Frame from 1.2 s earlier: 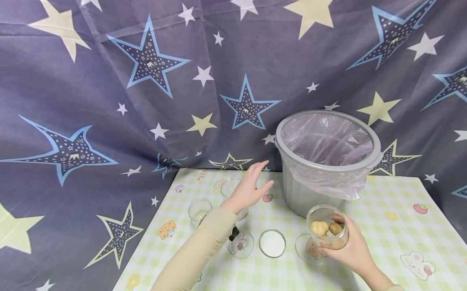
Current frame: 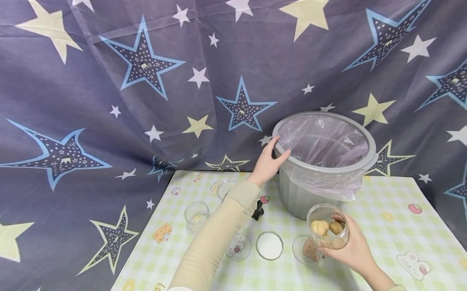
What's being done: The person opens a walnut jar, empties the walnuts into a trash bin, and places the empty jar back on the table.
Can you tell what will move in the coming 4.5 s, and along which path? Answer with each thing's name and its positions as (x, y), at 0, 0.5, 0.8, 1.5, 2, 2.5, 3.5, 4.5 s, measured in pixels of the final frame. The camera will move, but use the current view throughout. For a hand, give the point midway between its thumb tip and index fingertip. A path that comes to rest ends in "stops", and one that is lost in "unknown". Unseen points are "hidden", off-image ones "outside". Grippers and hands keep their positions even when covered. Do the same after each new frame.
clear wide walnut jar: (328, 227) (334, 219) (343, 211) (372, 166) (375, 146) (374, 143) (371, 142) (367, 145)
right hand: (319, 228) (325, 220) (334, 212) (363, 169) (366, 155) (372, 148) (370, 145) (367, 148)

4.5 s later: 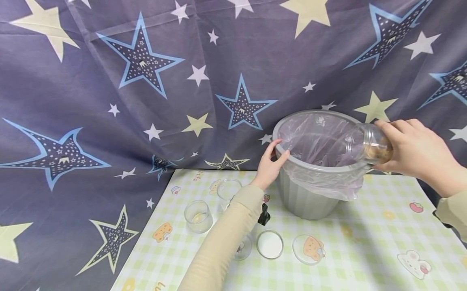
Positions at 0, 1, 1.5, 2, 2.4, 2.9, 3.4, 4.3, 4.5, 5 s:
clear wide walnut jar: (369, 144) (364, 144) (364, 144) (362, 146) (362, 145) (364, 146) (363, 145) (359, 147) (359, 147) (362, 145)
right hand: (369, 148) (368, 148) (366, 148) (362, 145) (363, 145) (365, 143) (363, 143) (358, 144) (358, 144) (363, 145)

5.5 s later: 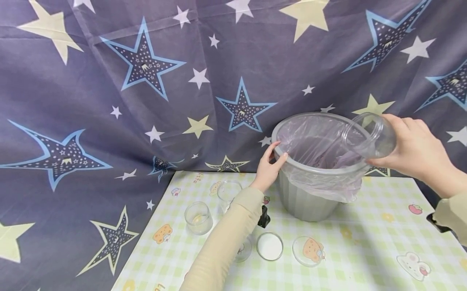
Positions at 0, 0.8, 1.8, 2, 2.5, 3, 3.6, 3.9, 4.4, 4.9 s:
clear wide walnut jar: (369, 137) (384, 145) (399, 183) (395, 195) (385, 213) (380, 218) (375, 220) (373, 221) (374, 222) (379, 224)
right hand: (366, 141) (375, 147) (390, 178) (387, 189) (378, 207) (376, 211) (371, 210) (369, 212) (370, 215) (377, 218)

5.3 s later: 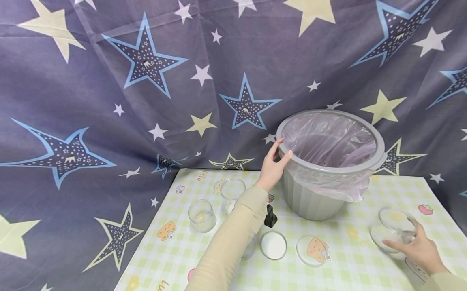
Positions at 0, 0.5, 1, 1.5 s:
right hand: (391, 226) (394, 228) (402, 229) unknown

